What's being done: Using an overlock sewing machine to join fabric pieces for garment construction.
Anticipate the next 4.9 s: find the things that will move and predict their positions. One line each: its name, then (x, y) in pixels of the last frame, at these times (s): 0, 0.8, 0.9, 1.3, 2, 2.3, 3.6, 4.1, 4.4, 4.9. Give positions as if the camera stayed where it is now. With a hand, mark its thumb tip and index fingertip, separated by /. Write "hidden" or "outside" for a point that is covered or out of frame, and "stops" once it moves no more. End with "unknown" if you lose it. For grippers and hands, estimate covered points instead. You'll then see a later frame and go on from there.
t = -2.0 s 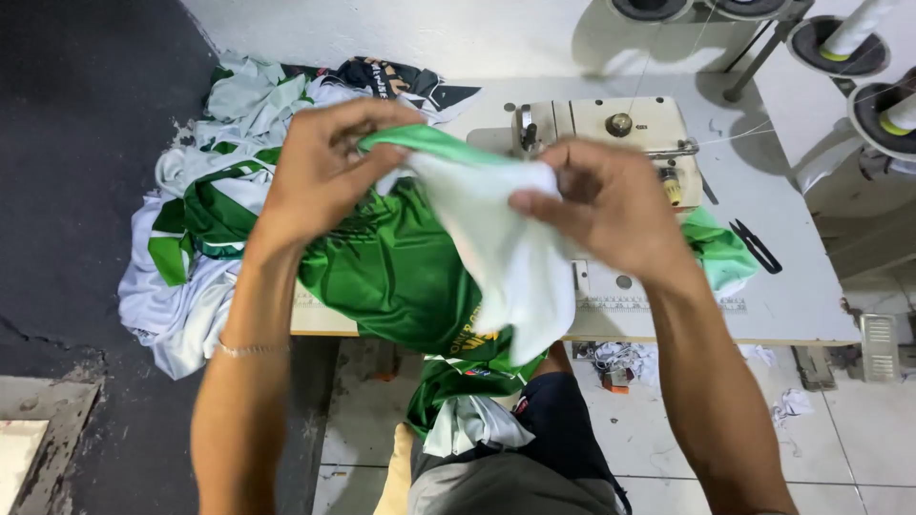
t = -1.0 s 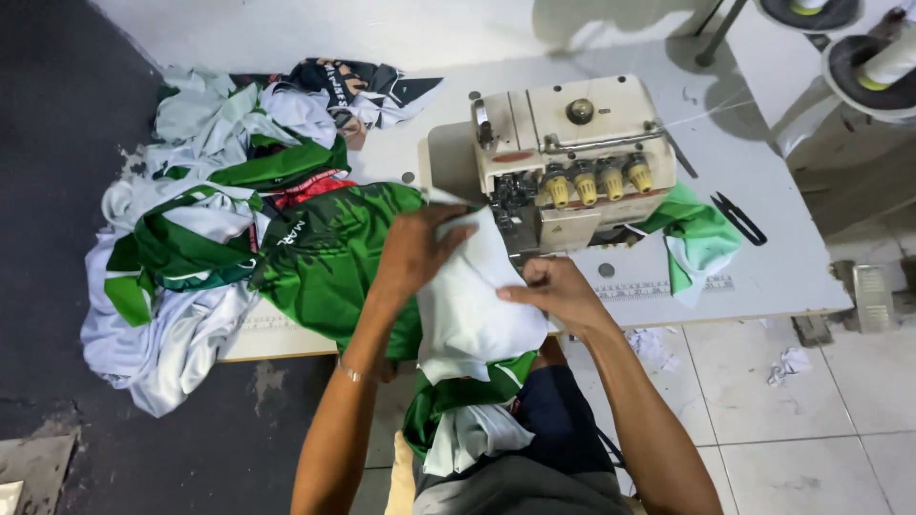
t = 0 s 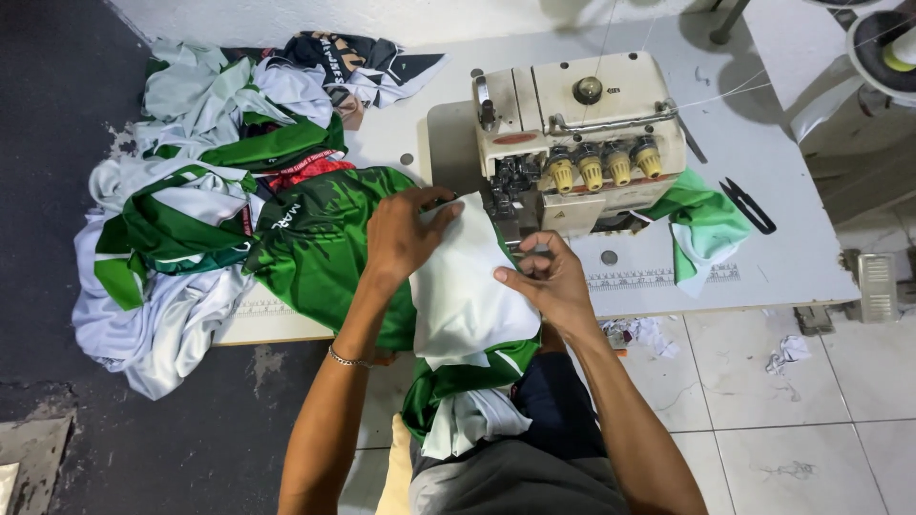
white and mint fabric piece: (469, 283) (469, 285) (468, 284) (466, 284) (469, 289) (476, 284) (480, 277) (466, 273) (455, 282) (441, 247)
green jersey body: (341, 255) (340, 252) (340, 252) (339, 250) (330, 240) (328, 238) (346, 233) (338, 245) (357, 246) (360, 236)
left hand: (455, 207)/(453, 196) (452, 202)/(451, 194) (451, 203)/(451, 195) (455, 203)/(451, 196) (468, 208)/(457, 208) (469, 194)/(453, 203) (475, 182)/(457, 192) (446, 157)/(436, 160) (345, 247)/(333, 247) (457, 281)/(443, 280)
right hand: (497, 274)/(521, 250) (497, 279)/(521, 254) (496, 280)/(520, 253) (499, 278)/(495, 242) (510, 290)/(496, 228) (518, 273)/(502, 222) (518, 266)/(533, 224) (503, 268)/(526, 248) unknown

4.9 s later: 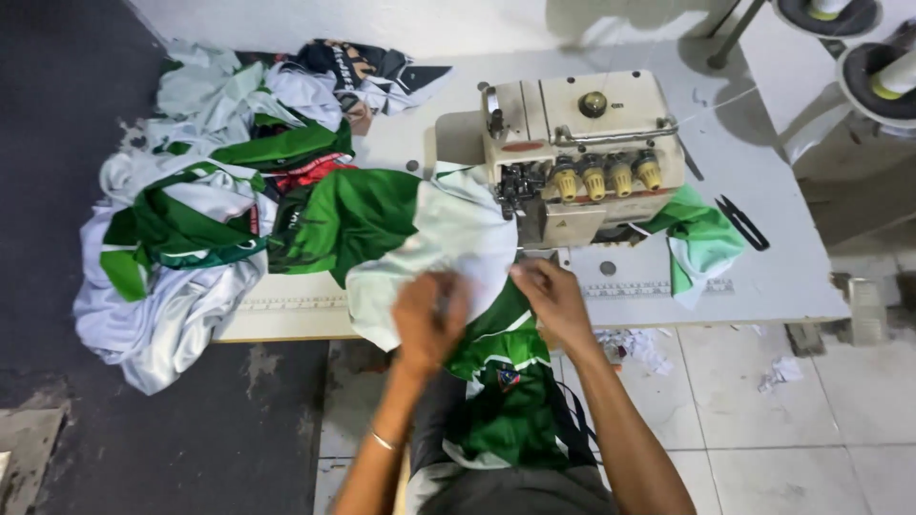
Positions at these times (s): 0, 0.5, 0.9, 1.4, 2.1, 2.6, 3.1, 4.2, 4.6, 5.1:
white and mint fabric piece: (444, 250) (459, 234) (478, 275) (483, 277) (467, 236) (441, 212) (447, 227) (469, 260) (480, 243) (482, 230)
green jersey body: (372, 229) (386, 238) (371, 243) (372, 239) (358, 241) (438, 346) (462, 347) (450, 362) (448, 364) (453, 350)
left hand: (460, 282)/(447, 281) (443, 320)/(451, 298) (500, 239)/(497, 225) (517, 257)/(498, 224) (478, 233)/(438, 181) (392, 212)/(378, 193) (438, 296)/(433, 279) (492, 245)/(501, 228) (506, 267)/(496, 221) (514, 270)/(499, 213)
right hand: (516, 280)/(522, 272) (512, 276)/(514, 269) (517, 280)/(513, 268) (525, 316)/(526, 303) (503, 324)/(499, 299) (528, 375)/(533, 346) (513, 289)/(515, 278) (509, 292)/(508, 272) (514, 303)/(514, 286) (520, 303)/(518, 285)

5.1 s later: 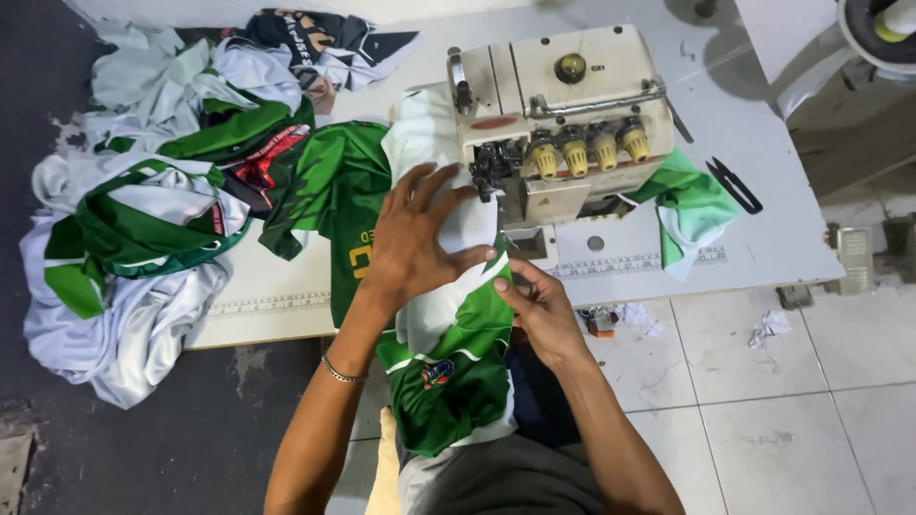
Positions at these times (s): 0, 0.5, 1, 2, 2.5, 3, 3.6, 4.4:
white and mint fabric piece: (458, 215) (448, 196) (416, 193) (433, 193) (413, 190) (413, 190) (413, 190) (422, 196)
green jersey body: (437, 343) (441, 339) (412, 317) (441, 306) (419, 285) (394, 336) (411, 285) (433, 287)
left hand: (494, 257)/(474, 196) (489, 232)/(450, 176) (348, 197)/(338, 165) (400, 255)/(401, 223) (336, 308)/(312, 285) (221, 289)/(223, 307) (393, 245)/(376, 216) (404, 273)/(395, 249)
right hand: (504, 287)/(502, 268) (490, 283)/(488, 261) (496, 377)/(504, 375) (473, 304)/(475, 282) (499, 330)/(496, 310) (489, 403)/(484, 383) (479, 291)/(481, 279) (483, 301)/(480, 280)

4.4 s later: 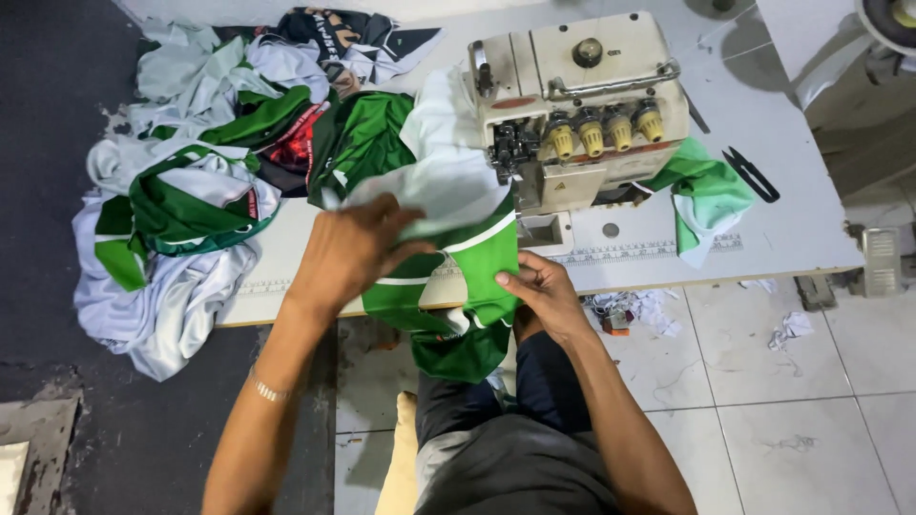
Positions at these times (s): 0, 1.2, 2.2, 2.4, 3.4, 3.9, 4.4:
white and mint fabric piece: (444, 169) (452, 163) (437, 172) (437, 172) (436, 148) (439, 179) (445, 183)
green jersey body: (451, 265) (397, 193) (406, 233) (403, 262) (430, 244) (379, 204) (377, 198)
left hand: (425, 242)/(418, 219) (477, 262)/(484, 257) (372, 263)/(359, 260) (253, 170)/(224, 164) (399, 170)/(395, 163) (427, 266)/(438, 263) (455, 267)/(464, 256)
right hand: (498, 278)/(496, 259) (507, 279)/(507, 266) (488, 300)/(503, 313) (492, 371)/(529, 383) (503, 286)/(502, 275) (497, 292)/(500, 280) (502, 317)/(500, 298)

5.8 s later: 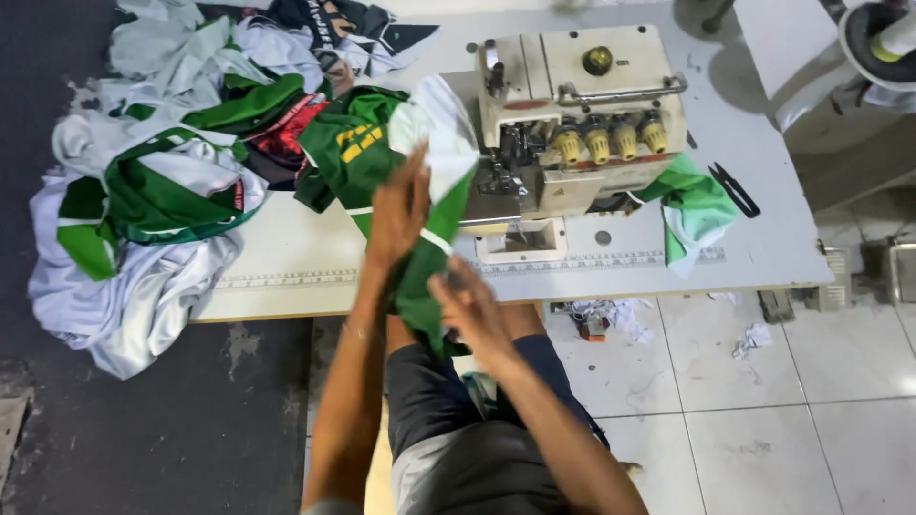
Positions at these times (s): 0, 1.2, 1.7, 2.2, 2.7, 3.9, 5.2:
white and mint fabric piece: (434, 136) (500, 266) (444, 256) (434, 226) (289, 33) (424, 252) (425, 212)
green jersey body: (379, 186) (381, 183) (395, 159) (391, 213) (241, 132) (290, 189) (317, 190)
black thread snips: (734, 190) (734, 190) (731, 182) hidden hidden (483, 225) (539, 224)
left hand: (428, 170)/(433, 140) (481, 232)/(484, 224) (465, 232)/(472, 219) (459, 155)/(464, 149) unknown
right hand: (422, 272)/(444, 253) (553, 237)/(545, 256) (726, 179)/(742, 174) (572, 264)/(573, 243) (358, 126)/(345, 59) (456, 234)/(470, 224) (511, 224)/(515, 214)

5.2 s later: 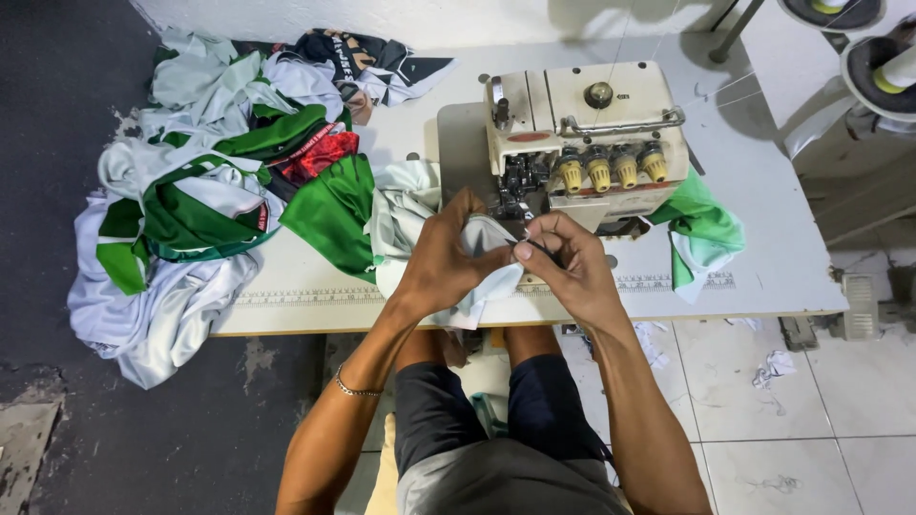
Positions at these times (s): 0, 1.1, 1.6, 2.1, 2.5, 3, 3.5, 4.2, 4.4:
white and mint fabric piece: (437, 236) (430, 244) (444, 246) (436, 245) (431, 266) (430, 263) (457, 268) (468, 266) (468, 267)
black thread snips: (544, 249) (535, 257) (553, 253) (537, 255) (559, 257) (505, 276) (548, 261) stops
left hand: (518, 247)/(486, 224) (514, 263)/(487, 238) (524, 269)/(494, 240) (513, 264)/(487, 239) (480, 291)/(448, 273) (480, 295)/(451, 273) (428, 218)/(433, 215) (504, 248)/(482, 212) (504, 247)/(479, 207)
right hand: (518, 248)/(522, 238) (517, 254)/(522, 245) (529, 244)/(527, 245) (514, 255)/(522, 234) (522, 258)/(519, 245) (470, 281)/(476, 273) (502, 264)/(512, 261) (505, 257)/(514, 256) (523, 255)/(528, 240)

